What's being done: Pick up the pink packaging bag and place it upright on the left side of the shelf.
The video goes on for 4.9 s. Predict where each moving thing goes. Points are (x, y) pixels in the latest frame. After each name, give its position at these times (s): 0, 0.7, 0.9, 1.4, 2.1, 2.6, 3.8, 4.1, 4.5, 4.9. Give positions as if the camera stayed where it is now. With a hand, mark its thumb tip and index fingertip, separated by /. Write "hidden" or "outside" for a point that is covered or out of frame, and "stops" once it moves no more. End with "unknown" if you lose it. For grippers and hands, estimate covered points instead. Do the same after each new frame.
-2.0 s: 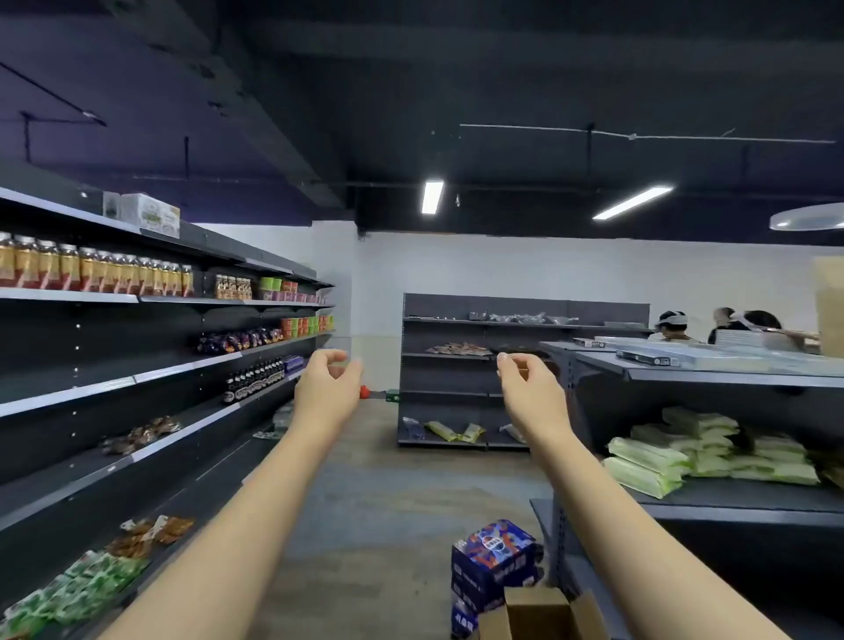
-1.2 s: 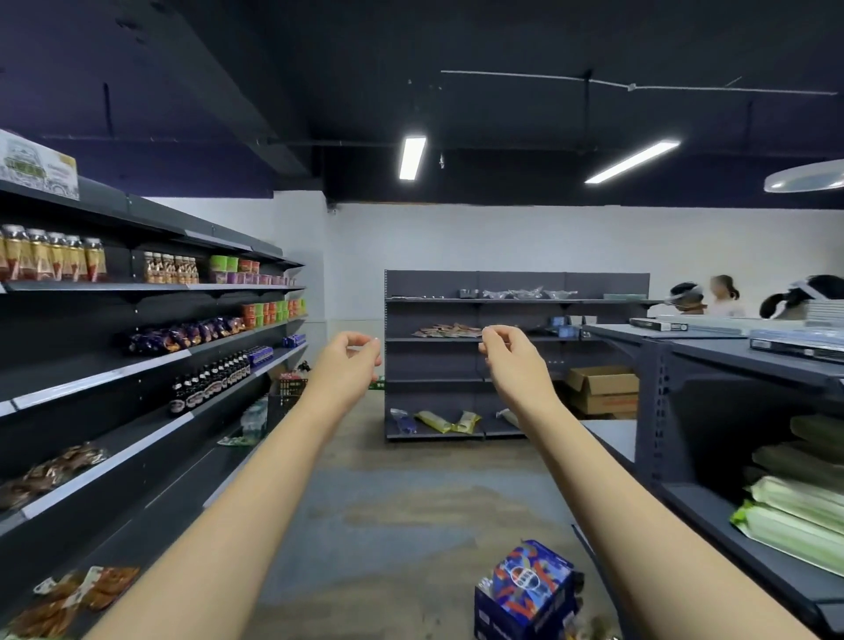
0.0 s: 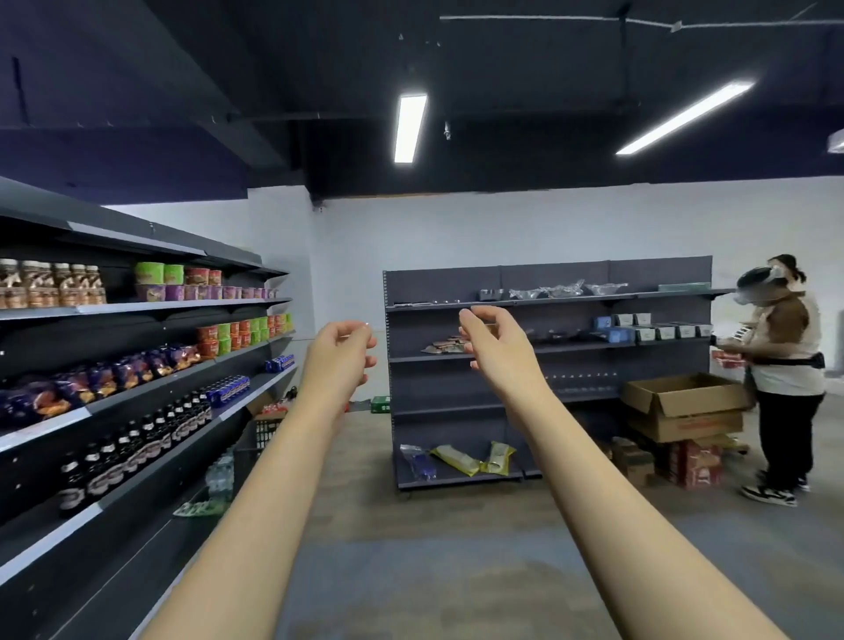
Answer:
left hand: (364, 324)/(369, 321) (394, 309)/(399, 307) (412, 302)/(416, 300) (412, 310)/(418, 313) (412, 298)/(416, 301) (419, 297)/(423, 300) (418, 303)/(420, 305) (420, 309)/(422, 311) (422, 320)/(424, 320) (430, 332)/(429, 332)
right hand: (462, 309)/(464, 308) (452, 303)/(451, 305) (458, 297)/(456, 298) (473, 313)/(467, 314) (459, 299)/(454, 301) (459, 296)/(455, 298) (437, 300)/(434, 302) (435, 306)/(433, 309) (436, 314)/(435, 317) (440, 319)/(438, 319)

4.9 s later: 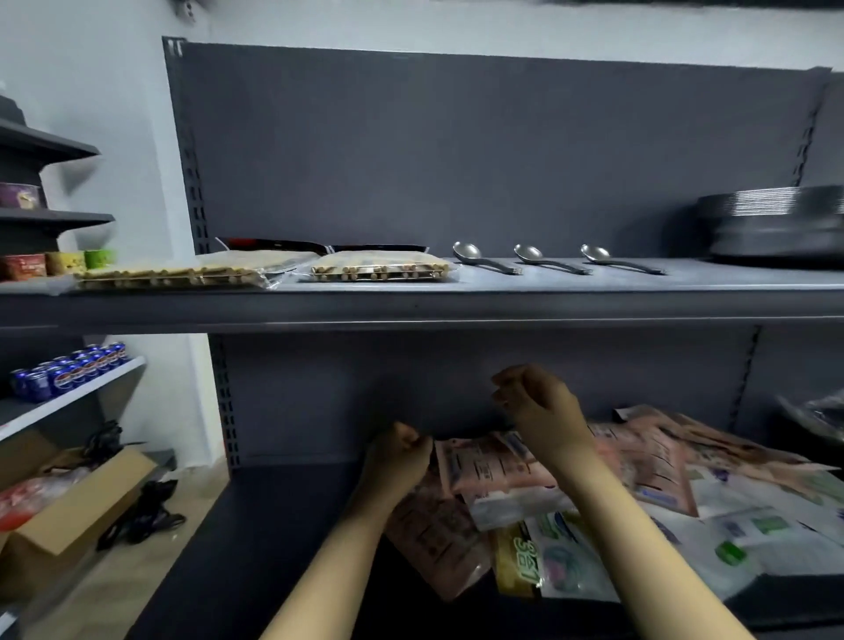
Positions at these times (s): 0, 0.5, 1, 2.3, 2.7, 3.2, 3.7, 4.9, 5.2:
pink detergent pouch: (488, 465) (489, 468) (473, 433) (324, 421) (286, 436) (288, 440) (286, 431) (280, 424) (274, 423)
left hand: (425, 433)/(421, 446) (470, 451)/(443, 453) (459, 412)/(470, 409) (296, 453)/(282, 439) (254, 469)/(258, 454) (265, 489)/(260, 474) (277, 489)/(273, 473) (274, 501)/(283, 467) (302, 475)/(301, 459)
right hand: (504, 378)/(488, 380) (515, 417)/(503, 425) (480, 459)/(479, 419) (312, 435)/(329, 446) (297, 467)/(319, 456) (309, 497)/(322, 475) (289, 494)/(292, 478) (288, 495)/(304, 459) (338, 469)/(339, 469)

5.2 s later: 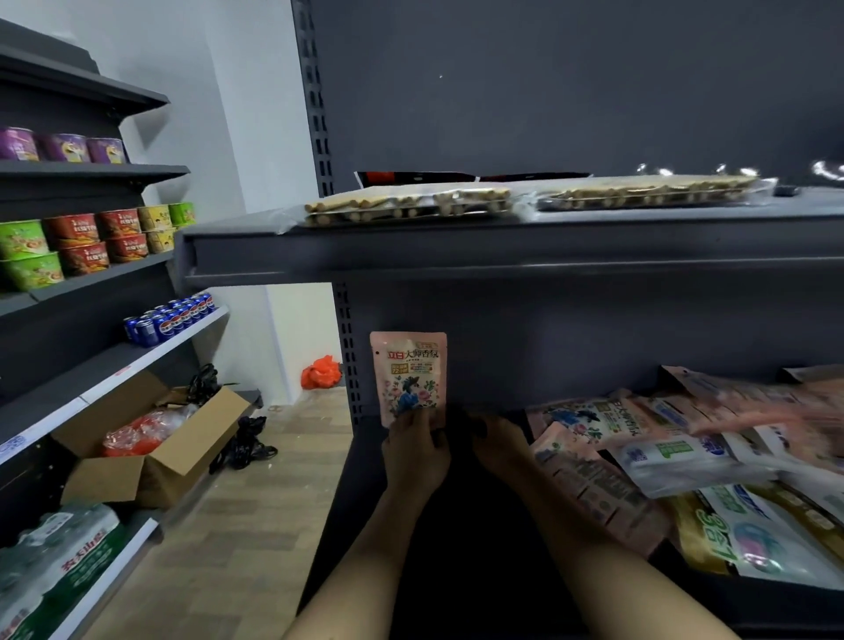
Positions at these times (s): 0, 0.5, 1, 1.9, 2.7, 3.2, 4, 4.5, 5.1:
pink detergent pouch: (410, 377) (412, 352) stops
pink detergent pouch: (604, 491) (604, 491) (580, 506) (511, 391) (421, 402) (412, 422) (405, 396) stops
left hand: (439, 429)/(433, 413) (580, 480)/(523, 437) (537, 477)/(525, 471) (518, 373)/(514, 394) (413, 386)/(418, 385) (404, 422)/(401, 407) (410, 439)/(409, 425) (407, 453)/(399, 424) (371, 405)/(367, 396)
right hand: (475, 425)/(471, 424) (571, 440)/(558, 425) (559, 441)/(562, 435) (511, 400)/(506, 412) (421, 453)/(431, 422) (411, 452)/(440, 443) (412, 441)/(441, 429) (413, 444)/(444, 432) (460, 447)/(458, 444)

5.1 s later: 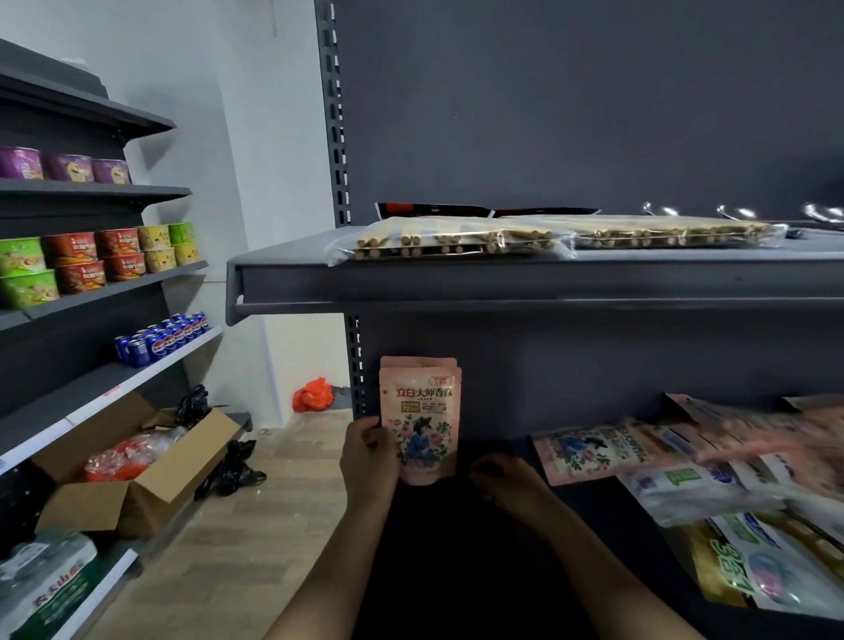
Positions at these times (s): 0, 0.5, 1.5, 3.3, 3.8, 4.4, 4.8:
pink detergent pouch: (421, 425) (420, 373) stops
pink detergent pouch: (593, 451) (593, 451) (567, 450) (451, 417) (430, 438) (420, 440) (419, 430)
left hand: (382, 430)/(377, 421) (482, 417)/(484, 407) (549, 433)/(537, 419) (467, 421)/(487, 426) (436, 463)/(429, 445) (430, 489)/(431, 465) (432, 479)/(409, 462)
right hand: (471, 473)/(468, 471) (587, 465)/(567, 464) (618, 445)/(602, 437) (480, 426)/(478, 421) (453, 455)/(475, 440) (438, 494)/(453, 471) (429, 490)/(446, 459)

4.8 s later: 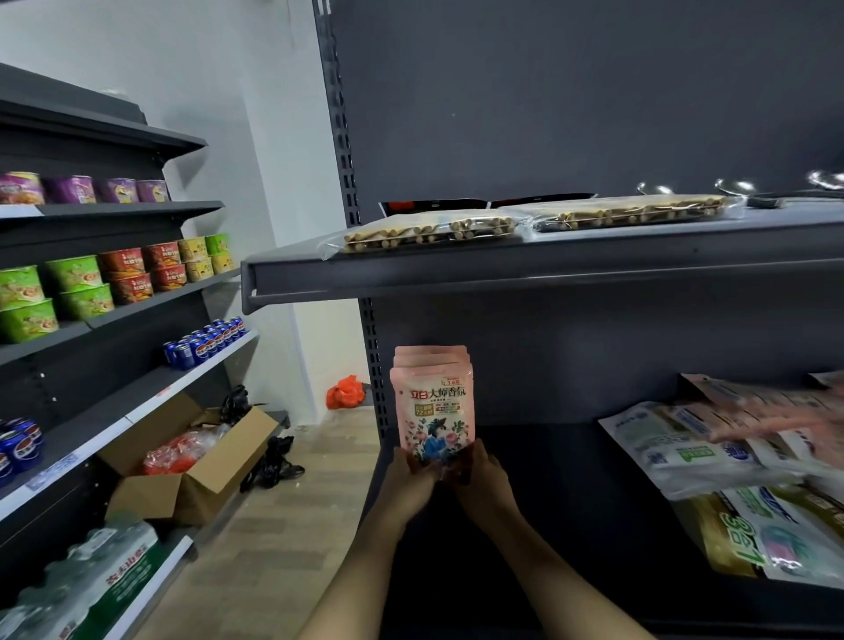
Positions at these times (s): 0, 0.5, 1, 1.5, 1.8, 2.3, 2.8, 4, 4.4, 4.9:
pink detergent pouch: (754, 397) (754, 397) (754, 397) (754, 397) (754, 397) (754, 397) (754, 397) (740, 411) (754, 380) (720, 373)
white and gold detergent pouch: (679, 453) (679, 453) (679, 453) (679, 453) (670, 450) (648, 429) (638, 391) (691, 431) (673, 434) (684, 440)
left hand: (446, 459)/(425, 445) (447, 460)/(424, 442) (396, 441)/(375, 432) (575, 443)/(578, 436) (626, 445)/(632, 446) (617, 443)/(626, 441) (644, 413)/(595, 379) (692, 437)/(683, 441) (682, 466)/(667, 438) (721, 432)/(692, 352)
right hand: (444, 469)/(460, 441) (446, 469)/(459, 441) (512, 455)/(512, 445) (653, 444)/(637, 440) (661, 491)/(650, 456) (663, 454)/(650, 440) (709, 335)/(701, 366) (800, 390)/(813, 419) (822, 361)/(799, 370) (786, 335)/(779, 334)

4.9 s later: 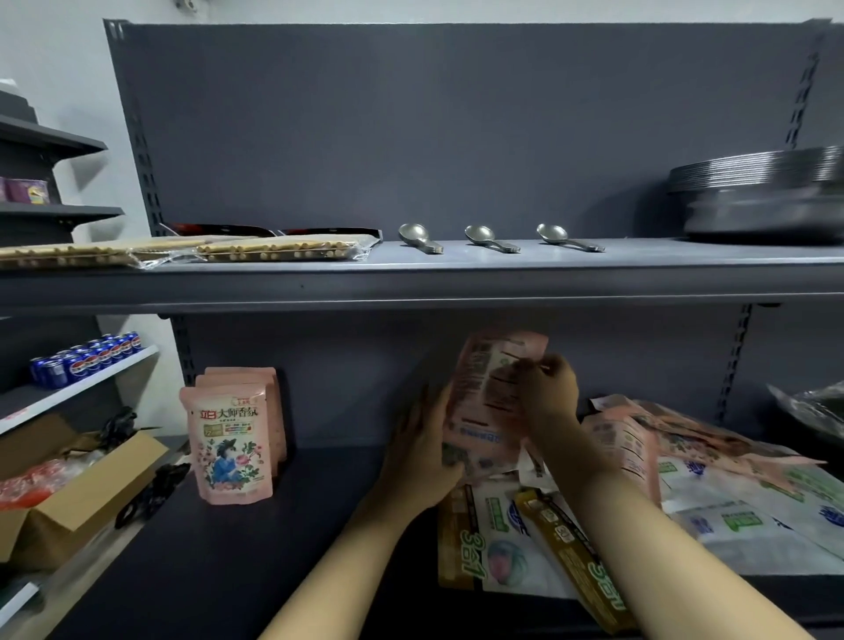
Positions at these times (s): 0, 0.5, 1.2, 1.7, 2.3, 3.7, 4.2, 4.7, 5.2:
pink detergent pouch: (492, 396) (360, 399) (259, 450) (222, 472) (234, 463) (215, 462) stops
pink detergent pouch: (505, 432) (505, 432) (505, 432) (505, 432) (505, 432) (505, 432) (505, 432) (541, 428) (548, 382)
left hand: (462, 451)/(447, 377) (345, 377)/(342, 371) (223, 393)/(239, 406) (182, 431)/(199, 439) (193, 505)/(203, 486) (351, 475)/(357, 451) (475, 468)/(478, 452) (464, 458)/(467, 438) (487, 451)/(480, 423)
right hand: (524, 363)/(520, 362) (408, 376)/(385, 421) (270, 469)/(273, 473) (236, 485)/(252, 484) (234, 503)/(258, 490) (399, 466)/(403, 453) (576, 444)/(569, 427) (529, 418)/(532, 420) (571, 359)/(565, 357)

